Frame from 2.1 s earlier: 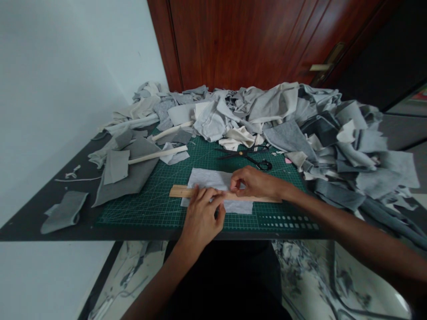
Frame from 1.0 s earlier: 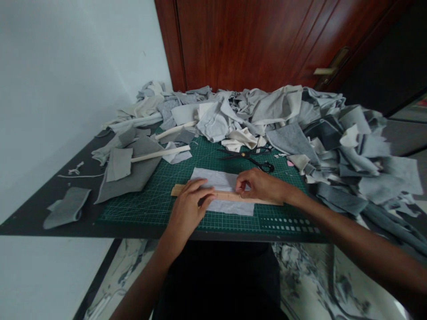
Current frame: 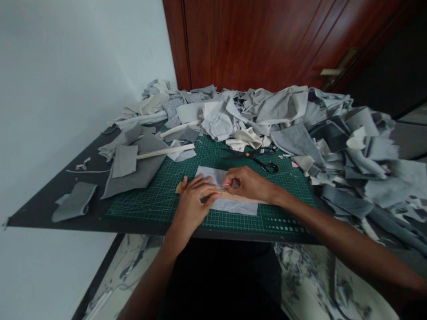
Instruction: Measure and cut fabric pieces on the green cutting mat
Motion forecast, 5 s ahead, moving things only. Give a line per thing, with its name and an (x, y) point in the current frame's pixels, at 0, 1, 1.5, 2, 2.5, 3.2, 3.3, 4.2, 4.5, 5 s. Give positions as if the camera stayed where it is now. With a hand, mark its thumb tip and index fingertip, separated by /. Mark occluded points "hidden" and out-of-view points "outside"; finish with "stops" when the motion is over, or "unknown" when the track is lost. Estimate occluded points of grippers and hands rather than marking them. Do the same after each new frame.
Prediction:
orange-brown wooden ruler: (232, 196) (233, 196) (233, 195) (230, 195) (231, 195) (233, 196) (230, 196) (232, 196) (226, 193) (222, 191)
pink tailor's chalk: (226, 186) (236, 190) (214, 176) (213, 180) (209, 187) (239, 190) (234, 187) (252, 186) (239, 160) (239, 160)
left hand: (216, 194)/(219, 191) (213, 192)/(215, 188) (210, 191)/(212, 194) (196, 193)/(201, 190) (196, 193)/(202, 190) (197, 193)/(202, 190) (197, 193)/(202, 190) (197, 194)/(201, 191) (193, 192)/(192, 180) (189, 194)/(193, 191)
right hand: (228, 189)/(226, 191) (238, 190)/(235, 194) (209, 178)/(211, 180) (209, 183)/(211, 184) (209, 187)/(208, 191) (238, 192)/(237, 195) (236, 189)/(234, 192) (251, 187)/(251, 190) (244, 166)/(240, 158) (257, 192)/(251, 189)

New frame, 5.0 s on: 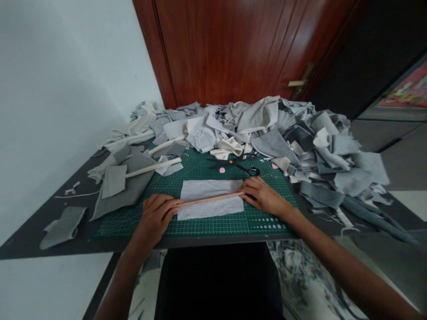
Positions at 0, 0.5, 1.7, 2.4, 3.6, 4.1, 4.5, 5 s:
light gray rectangular fabric piece: (211, 196) (211, 196) (211, 196) (216, 191) (209, 204) (221, 159) (238, 137) (238, 184)
orange-brown wooden ruler: (211, 199) (242, 133) (255, 149) stops
yellowish wooden ruler: hidden (202, 206) (164, 187) (162, 190) stops
black tailor's scissors: (236, 164) (236, 164) (240, 162) (244, 165) hidden (299, 230) (289, 230) (288, 232)
left hand: (177, 206)/(182, 202) (179, 203)/(181, 195) (132, 203)/(132, 202) (229, 214)/(235, 210) (216, 227)/(221, 231) (221, 131)/(221, 134) (250, 156)/(249, 159) (247, 209)/(251, 212)
right hand: (241, 196)/(237, 194) (266, 149)/(261, 145) (249, 174)/(244, 168) (257, 177)/(251, 165) unknown

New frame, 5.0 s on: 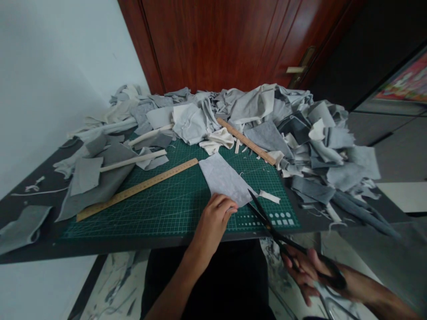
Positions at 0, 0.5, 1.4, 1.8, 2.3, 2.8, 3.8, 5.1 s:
black tailor's scissors: (276, 234) (268, 231) (268, 229) (269, 231) (269, 232) (269, 235) (264, 228) (253, 220)
right hand: (305, 251)/(286, 273) (290, 248)/(281, 262) (292, 249)/(285, 259) (289, 251)/(286, 260) (289, 255)/(289, 263) (287, 257)/(286, 268) (290, 240)/(281, 261) (266, 230)/(264, 246)

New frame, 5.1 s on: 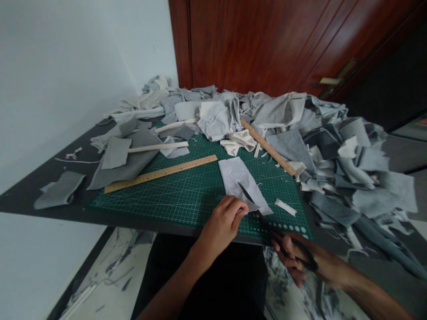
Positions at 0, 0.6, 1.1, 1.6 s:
right hand: (282, 239)/(276, 255) (277, 243)/(280, 260) (277, 243)/(280, 260) (282, 226)/(274, 251)

